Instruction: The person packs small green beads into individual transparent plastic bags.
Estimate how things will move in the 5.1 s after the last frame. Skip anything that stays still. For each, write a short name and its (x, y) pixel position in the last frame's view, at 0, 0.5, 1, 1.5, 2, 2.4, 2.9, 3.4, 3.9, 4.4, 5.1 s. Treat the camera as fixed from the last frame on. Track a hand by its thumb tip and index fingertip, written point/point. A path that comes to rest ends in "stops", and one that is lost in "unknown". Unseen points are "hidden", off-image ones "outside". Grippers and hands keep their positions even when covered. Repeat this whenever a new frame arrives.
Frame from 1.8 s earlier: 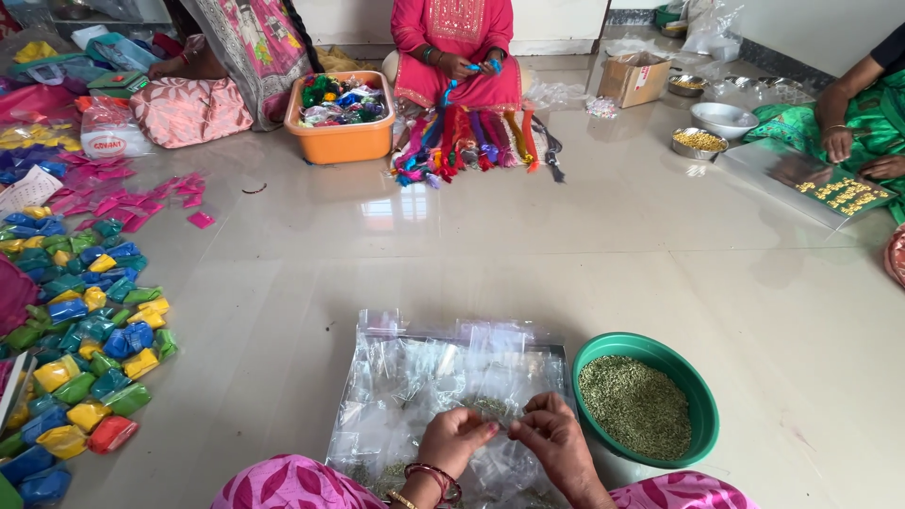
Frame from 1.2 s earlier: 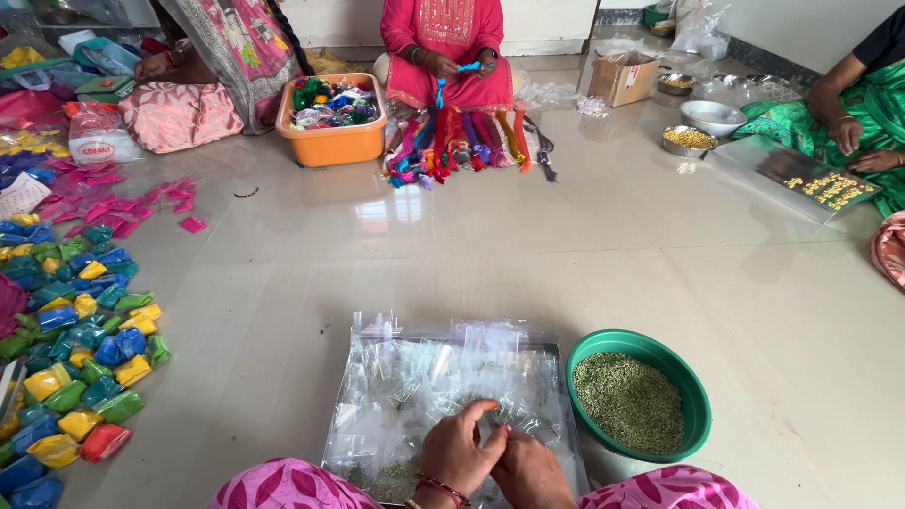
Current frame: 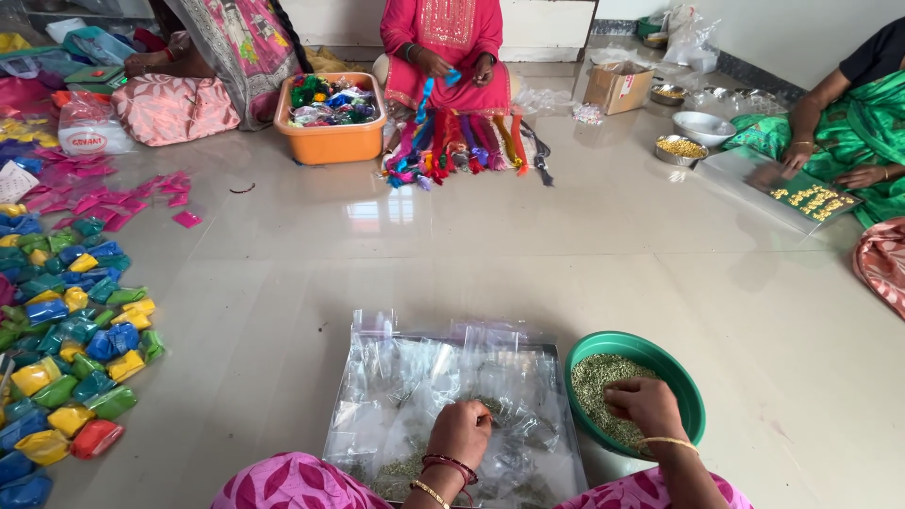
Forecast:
small transparent plastic bag: (492, 421) (494, 418) (484, 409) (478, 407) (478, 407) hidden hidden hidden hidden hidden hidden
small transparent plastic bag: hidden hidden hidden hidden (461, 444) (481, 429) (487, 421) (497, 436) (502, 440) (488, 437) (485, 427)
left hand: (487, 419)/(489, 418) (494, 420)/(492, 421) (487, 410)/(485, 413) (429, 383)/(431, 385) (435, 384)/(436, 386) (465, 392)/(466, 398) (466, 394)/(452, 409) (477, 440)/(474, 443) (493, 455)/(487, 454) (485, 434)/(470, 413) (474, 435)/(474, 431)
right hand: (609, 396)/(605, 388) (501, 425)/(501, 418) (500, 424)/(497, 415) (489, 445)/(493, 424) (483, 482)/(472, 456) (491, 456)/(489, 454) (508, 423)/(507, 418) (529, 433)/(532, 415) (512, 447)/(520, 414) (509, 458)/(517, 452) (552, 407)/(549, 393)

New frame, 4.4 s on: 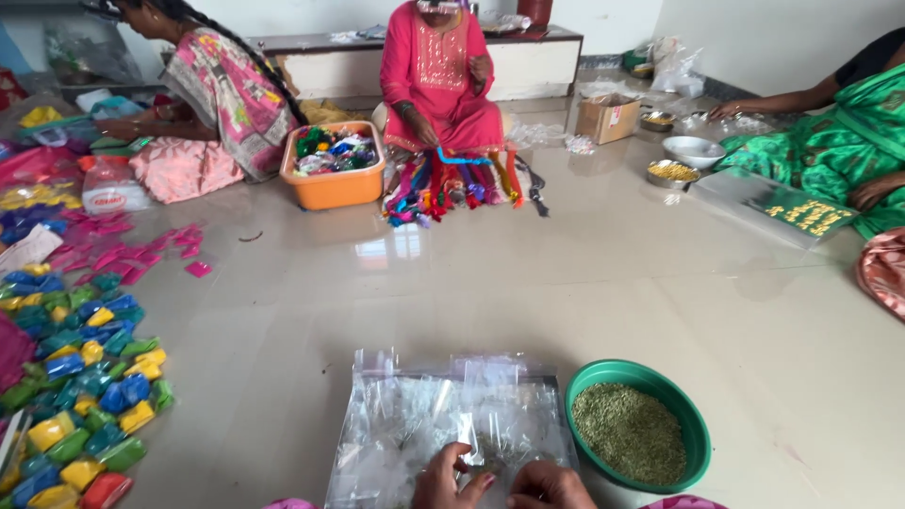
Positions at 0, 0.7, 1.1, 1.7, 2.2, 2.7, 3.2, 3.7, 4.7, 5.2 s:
small transparent plastic bag: (492, 482) (490, 472) (479, 456) (472, 455) (490, 471) (482, 465) (485, 462) (470, 455) (490, 459) hidden
small transparent plastic bag: hidden hidden hidden hidden hidden hidden hidden hidden (501, 496) (505, 474)
left hand: (488, 479)/(473, 457) (479, 481)/(479, 477) (485, 472)/(485, 470) (488, 474)/(489, 475) (488, 473)/(488, 478) (477, 463)/(479, 465) (453, 441)/(453, 442) (448, 444)/(446, 439) (455, 442)/(460, 436) (475, 433)/(469, 434)
right hand: (514, 504)/(522, 497) (554, 448)/(552, 432) (613, 442)/(609, 439) (558, 461)/(549, 444) (501, 477)/(500, 474) (501, 459)/(490, 445) (509, 459)/(510, 452) (486, 495)/(492, 485) (519, 499)/(522, 480) (528, 476)/(525, 468)

